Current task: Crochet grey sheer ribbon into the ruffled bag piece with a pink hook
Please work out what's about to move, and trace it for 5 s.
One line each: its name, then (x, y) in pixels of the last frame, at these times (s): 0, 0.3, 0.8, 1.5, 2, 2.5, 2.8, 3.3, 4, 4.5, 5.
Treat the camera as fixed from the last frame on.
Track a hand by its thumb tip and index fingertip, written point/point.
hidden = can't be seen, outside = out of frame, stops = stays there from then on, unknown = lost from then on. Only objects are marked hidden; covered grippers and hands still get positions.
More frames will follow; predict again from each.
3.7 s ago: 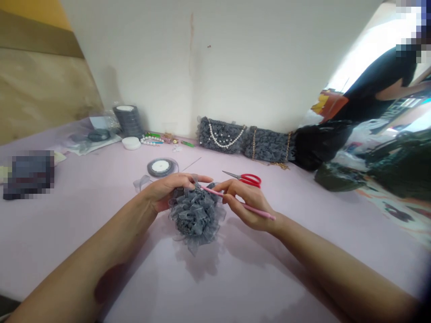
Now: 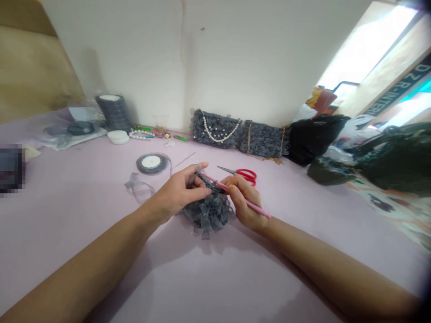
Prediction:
pink crochet hook: (235, 195) (239, 193) (237, 192) (241, 196) (240, 199) (227, 203) (236, 202) (238, 192) (231, 195) (227, 200) (227, 203)
grey ruffled crochet bag piece: (208, 205) (210, 203) (208, 203) (204, 201) (198, 186) (205, 203) (204, 207) (201, 209) (207, 210) (210, 217) (202, 218)
left hand: (213, 188)/(208, 164) (209, 194)/(205, 163) (210, 190)/(204, 162) (203, 187)/(203, 162) (198, 184)/(203, 157) (212, 188)/(208, 170) (206, 190)/(209, 171) (199, 192)/(209, 175) (208, 182)/(196, 152) (216, 192)/(209, 166) (210, 194)/(204, 165)
right hand: (229, 186)/(221, 192) (232, 183)/(223, 189) (232, 184)/(222, 190) (231, 185)/(226, 199) (227, 187)/(215, 192) (214, 196)/(217, 201) (221, 197)/(220, 201) (223, 183)/(214, 193) (217, 188)/(226, 199) (216, 196)/(224, 204) (217, 201)/(220, 206)

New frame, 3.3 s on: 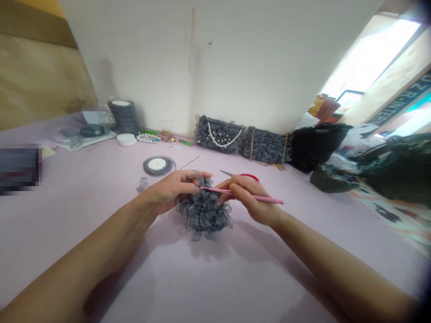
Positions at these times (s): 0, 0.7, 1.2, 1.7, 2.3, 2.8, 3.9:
pink crochet hook: (241, 195) (234, 198) (230, 203) (229, 205) (232, 204) (233, 201) (238, 187)
grey ruffled crochet bag piece: (205, 210) (211, 211) (213, 218) (205, 219) (194, 214) (210, 221) (215, 212)
left hand: (204, 194)/(213, 178) (212, 184)/(201, 156) (220, 194)/(213, 170) (214, 196)/(208, 168) (201, 190)/(205, 171) (215, 199)/(216, 180) (204, 173)/(204, 159)
right hand: (227, 186)/(218, 195) (220, 190)/(229, 202) (220, 198)/(227, 206) (221, 202)/(223, 207) (223, 202)/(223, 208) (223, 192)/(223, 202) (234, 175)/(239, 197)

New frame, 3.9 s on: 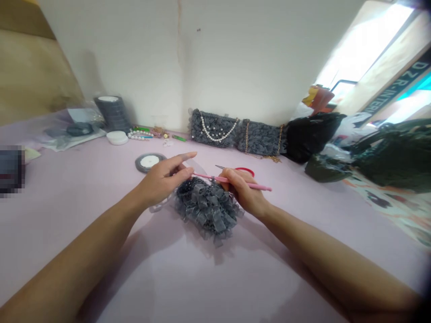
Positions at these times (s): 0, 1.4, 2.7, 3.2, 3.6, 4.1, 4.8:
pink crochet hook: (231, 181) (231, 183) (229, 202) (219, 197) (228, 197) (235, 190) (230, 186)
grey ruffled crochet bag piece: (208, 207) (212, 205) (197, 183) (202, 195) (196, 207) (192, 212) (205, 208)
left hand: (195, 168)/(195, 154) (211, 193)/(202, 157) (193, 180)/(199, 149) (206, 179)/(197, 163) (199, 189)/(199, 166) (192, 190)/(202, 169) (194, 171)/(198, 173)
right hand: (226, 169)/(232, 191) (224, 173)/(227, 191) (214, 189)/(215, 198) (209, 189)/(214, 196) (216, 195)/(213, 200) (219, 181)/(207, 191) (216, 177)/(224, 191)

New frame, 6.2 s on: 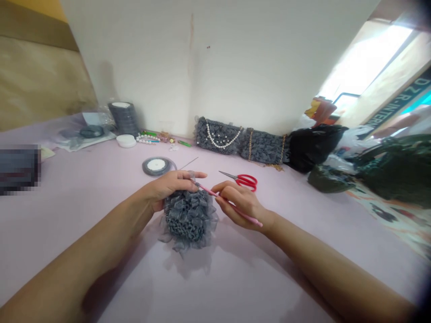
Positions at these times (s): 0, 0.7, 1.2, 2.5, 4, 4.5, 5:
pink crochet hook: (228, 203) (233, 197) (232, 196) (240, 190) (243, 195) (230, 212) (226, 204)
grey ruffled crochet bag piece: (189, 218) (188, 221) (193, 222) (212, 211) (204, 206) (203, 192) (208, 208)
left hand: (200, 190)/(207, 177) (198, 191)/(208, 179) (203, 196)/(213, 186) (207, 177)/(204, 158) (204, 192)/(198, 152) (201, 189)/(203, 153) (213, 188)/(208, 175)
right hand: (219, 200)/(217, 204) (221, 189)/(216, 198) (222, 188)/(222, 202) (227, 180)/(232, 196) (232, 186)/(224, 200) (216, 197)/(216, 206) (217, 197)/(218, 200)

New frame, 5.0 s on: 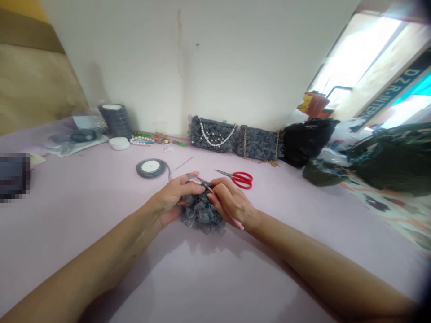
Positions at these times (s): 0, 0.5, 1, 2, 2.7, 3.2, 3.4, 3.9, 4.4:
pink crochet hook: (220, 203) (230, 200) (226, 195) (221, 201) (222, 204) (223, 196) (223, 191) (230, 186) (230, 192)
grey ruffled crochet bag piece: (202, 208) (194, 212) (205, 220) (201, 220) (186, 217) (204, 222) (208, 221) (205, 213) (207, 212)
left hand: (206, 188)/(202, 174) (195, 189)/(195, 170) (205, 194)/(208, 176) (207, 191)/(201, 169) (191, 187)/(199, 175) (205, 200)/(210, 188) (212, 199)/(210, 191) (198, 177)/(203, 176) (205, 180)/(201, 160)
right hand: (210, 196)/(212, 199) (217, 193)/(205, 195) (213, 186)/(220, 199) (212, 198)/(215, 204) (213, 199)/(212, 205) (213, 188)/(213, 200) (209, 185)/(215, 194) (218, 175)/(227, 193) (216, 182)/(221, 196)

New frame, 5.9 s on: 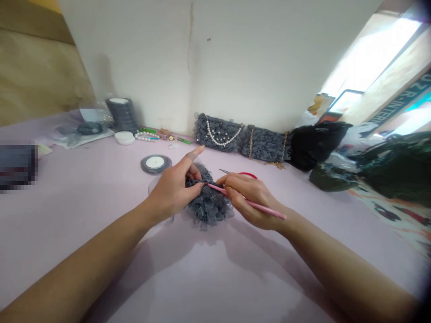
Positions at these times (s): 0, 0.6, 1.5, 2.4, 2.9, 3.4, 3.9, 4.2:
pink crochet hook: (244, 200) (231, 204) (238, 192) (227, 200) (229, 205) (233, 199) (231, 205) (233, 194)
grey ruffled crochet bag piece: (207, 197) (207, 208) (210, 215) (207, 222) (193, 222) (186, 225) (183, 226) (193, 227)
left hand: (203, 184)/(202, 148) (214, 190)/(212, 173) (210, 188)/(216, 181) (215, 192)/(215, 171) (201, 191)/(209, 175) (194, 193)/(207, 182) (189, 192)/(207, 181) (200, 197)/(211, 187)
right hand: (229, 189)/(222, 199) (220, 196)/(222, 201) (222, 181)/(230, 195) (218, 197)/(222, 204) (220, 200)/(219, 205) (221, 193)/(217, 201) (221, 201)/(221, 208) (221, 186)/(224, 201)

